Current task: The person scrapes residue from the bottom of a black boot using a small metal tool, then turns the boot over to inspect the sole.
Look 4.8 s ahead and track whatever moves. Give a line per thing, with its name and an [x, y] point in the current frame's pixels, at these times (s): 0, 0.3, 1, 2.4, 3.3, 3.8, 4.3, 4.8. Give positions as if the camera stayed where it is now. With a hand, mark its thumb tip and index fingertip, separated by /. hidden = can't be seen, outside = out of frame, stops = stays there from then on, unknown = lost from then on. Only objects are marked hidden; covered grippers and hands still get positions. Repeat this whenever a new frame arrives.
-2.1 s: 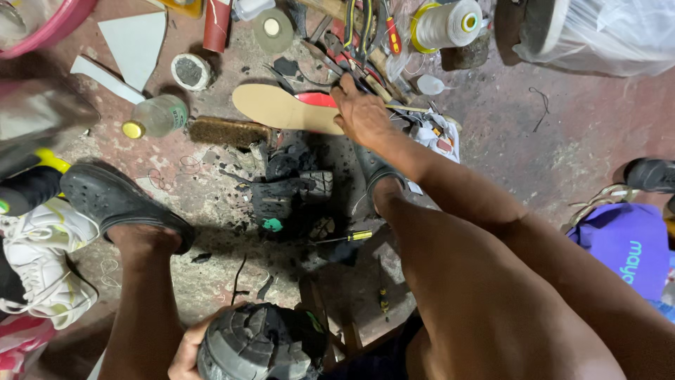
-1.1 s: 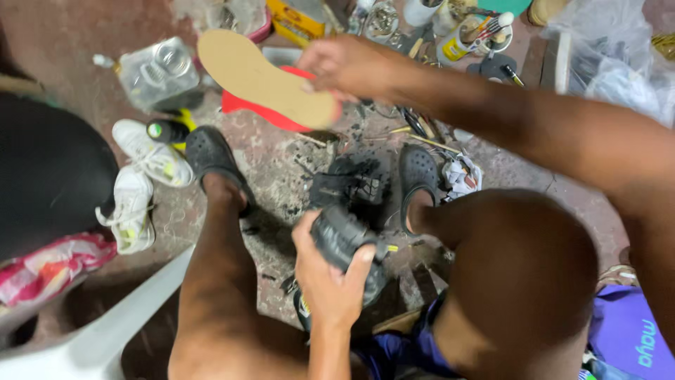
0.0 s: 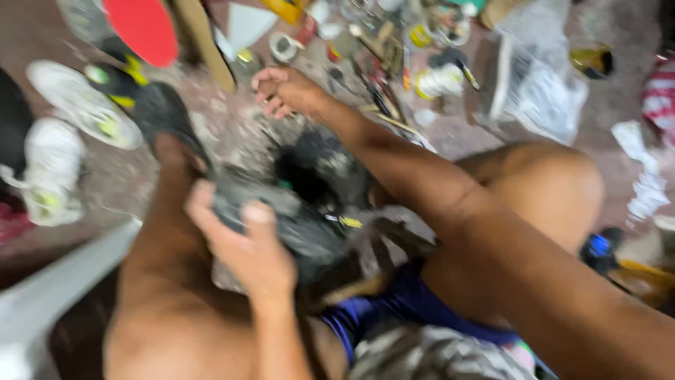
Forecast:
black boot: [283, 230] [260, 232] [259, 219] [261, 254] [283, 235] [288, 235] [294, 246] [285, 232]
yellow-handled screwdriver: [340, 220] [340, 220] [339, 219] [406, 319] [389, 284] [404, 277] [437, 251] [443, 289]
left hand: [257, 202]/[211, 181] [208, 210]/[167, 193] [147, 235]/[162, 168] [80, 290]/[191, 191] [159, 230]/[227, 183] [184, 217]/[237, 173] [200, 199]/[250, 173] [174, 203]/[233, 161]
right hand: [260, 80]/[255, 78] [326, 184]/[324, 185] [344, 224]/[343, 220] [397, 299]/[375, 273] [372, 286]/[354, 254] [375, 276]/[360, 246] [408, 236]/[380, 216] [414, 287]/[391, 254]

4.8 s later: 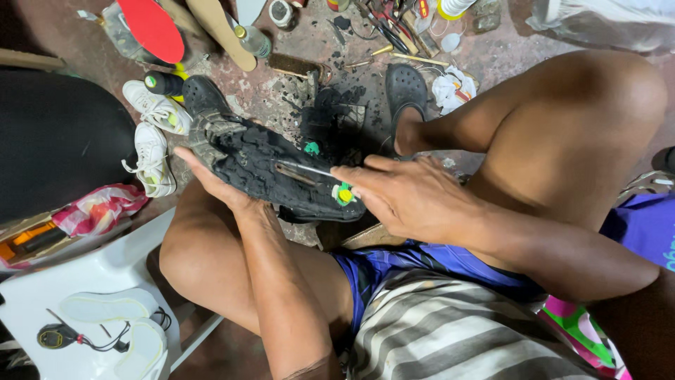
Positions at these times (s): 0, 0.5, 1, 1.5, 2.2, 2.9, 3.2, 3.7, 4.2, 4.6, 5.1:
black boot: [272, 172] [266, 171] [275, 168] [276, 173] [252, 178] [246, 171] [258, 175] [263, 172] [272, 179] [268, 179] [266, 193]
yellow-handled screwdriver: [329, 174] [309, 182] [295, 164] [311, 161] [313, 187] [331, 179] [317, 185] [306, 172] [323, 165] [323, 167] [328, 167]
left hand: [173, 154]/[214, 118] [168, 163]/[215, 127] [191, 154]/[225, 121] [170, 155]/[219, 125] [152, 184]/[187, 129] [137, 180]/[174, 122] [155, 178]/[190, 127] [164, 170]/[210, 132] [166, 166]/[196, 125] [157, 169]/[190, 128] [162, 167]/[206, 133]
right hand: [363, 196]/[337, 169] [343, 219]/[316, 184] [327, 191]/[302, 163] [338, 176]/[313, 154] [352, 221]/[321, 188] [371, 209]/[337, 177] [351, 219]/[323, 185] [344, 203]/[314, 173] [339, 170]/[318, 165] [352, 187]/[326, 161] [351, 164]/[326, 167]

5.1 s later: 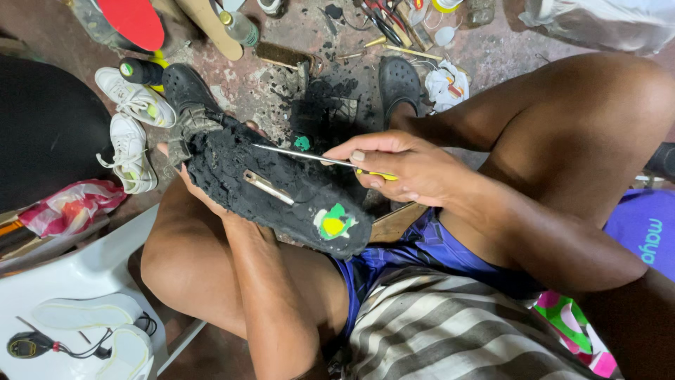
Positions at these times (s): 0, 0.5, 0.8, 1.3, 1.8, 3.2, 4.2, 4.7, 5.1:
black boot: [266, 187] [270, 174] [282, 169] [300, 174] [300, 175] [238, 140] [255, 147] [263, 145] [251, 151]
yellow-handled screwdriver: [332, 161] [316, 163] [312, 153] [330, 148] [329, 157] [333, 98] [301, 183] [279, 179] [322, 188]
left hand: [157, 157]/[204, 122] [165, 145]/[209, 118] [188, 138]/[224, 100] [214, 125]/[251, 108] [222, 129]/[248, 109] [152, 144]/[164, 108] [141, 156]/[191, 110] [148, 164]/[187, 110] [124, 171]/[177, 107]
right hand: [356, 160]/[329, 161] [347, 187]/[319, 157] [344, 186]/[318, 154] [339, 158]/[321, 143] [343, 169]/[323, 141] [341, 120]/[343, 122] [345, 209]/[307, 180] [319, 203]/[286, 173] [367, 201]/[329, 184]

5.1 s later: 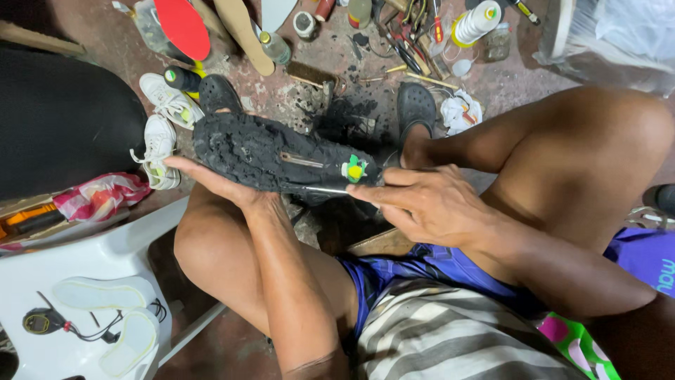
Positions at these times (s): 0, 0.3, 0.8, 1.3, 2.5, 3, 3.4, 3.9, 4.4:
black boot: [281, 156] [291, 157] [290, 155] [292, 156] [287, 142] [292, 143] [284, 140] [293, 139] [297, 140]
yellow-handled screwdriver: [347, 192] [333, 194] [314, 179] [327, 188] [316, 174] [318, 176] [316, 189] [322, 164] [335, 164]
left hand: [167, 164]/[221, 111] [182, 160]/[233, 117] [183, 163]/[235, 118] [183, 162]/[241, 119] [187, 154]/[234, 113] [197, 153]/[230, 107] [201, 144]/[230, 107] [227, 139]/[243, 112] [217, 136]/[248, 118]
right hand: [388, 208]/[354, 189] [369, 222]/[338, 194] [340, 202]/[318, 176] [366, 211]/[334, 185] [344, 201]/[318, 170] [352, 204]/[323, 172] [333, 208]/[310, 178] [351, 195]/[328, 160] [346, 175]/[322, 156]

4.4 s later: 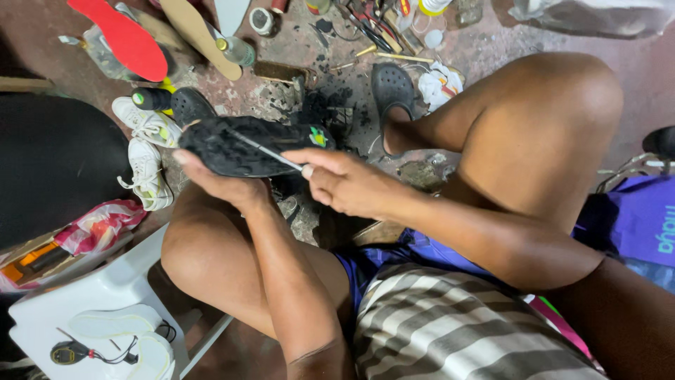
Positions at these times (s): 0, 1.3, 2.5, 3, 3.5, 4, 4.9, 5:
black boot: [253, 147] [265, 125] [287, 137] [279, 116] [199, 144] [157, 118] [139, 97] [145, 96]
yellow-handled screwdriver: [294, 166] [275, 94] [301, 71] [308, 52] [268, 169] [306, 201] [297, 189] [299, 189]
left hand: [167, 158]/[198, 133] [186, 119]/[211, 99] [208, 113]/[214, 99] [240, 157]/[311, 163] [171, 167]/[213, 111] [114, 157]/[172, 84] [130, 144]/[176, 70] [133, 143]/[183, 71]
right hand: [306, 175]/[281, 159] [280, 151]/[302, 103] [287, 137]/[283, 83] [289, 130]/[288, 65] [292, 221]/[262, 169] [334, 221]/[308, 196] [337, 211]/[301, 184] [337, 211]/[301, 184]

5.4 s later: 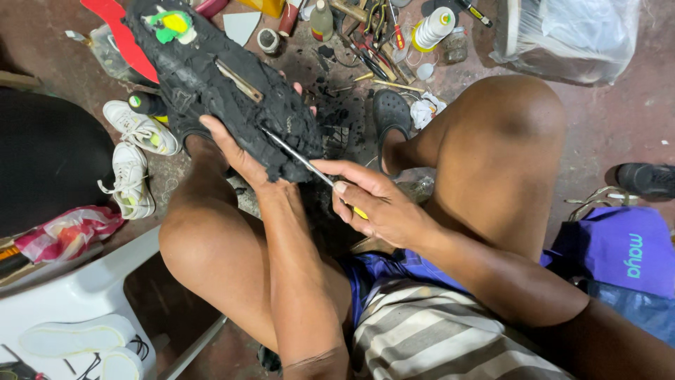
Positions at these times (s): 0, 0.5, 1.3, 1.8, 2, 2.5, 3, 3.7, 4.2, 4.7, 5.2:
black boot: [224, 90] [211, 107] [209, 102] [192, 102] [215, 97] [237, 102] [263, 110] [255, 113] [241, 103] [247, 108] [263, 98]
yellow-handled screwdriver: [321, 176] [331, 181] [315, 179] [332, 183] [328, 172] [328, 175] [333, 153] [303, 144] [325, 154] [315, 137] [330, 149]
left hand: [200, 119]/[249, 71] [179, 119]/[218, 81] [189, 113]/[223, 83] [202, 128]/[228, 94] [226, 129]/[250, 102] [222, 128]/[263, 96] [266, 132]/[291, 117] [252, 129]/[276, 114] [240, 126]/[261, 100] [269, 129]/[281, 124] [257, 123]/[274, 103]
right hand: [340, 189]/[315, 165] [361, 205]/[335, 173] [340, 201]/[321, 167] [350, 201]/[324, 164] [347, 195]/[323, 157] [341, 187]/[318, 153] [343, 163]/[323, 124] [333, 180]/[308, 145] [345, 178]/[321, 143] [336, 164]/[319, 129] [357, 180]/[333, 144]

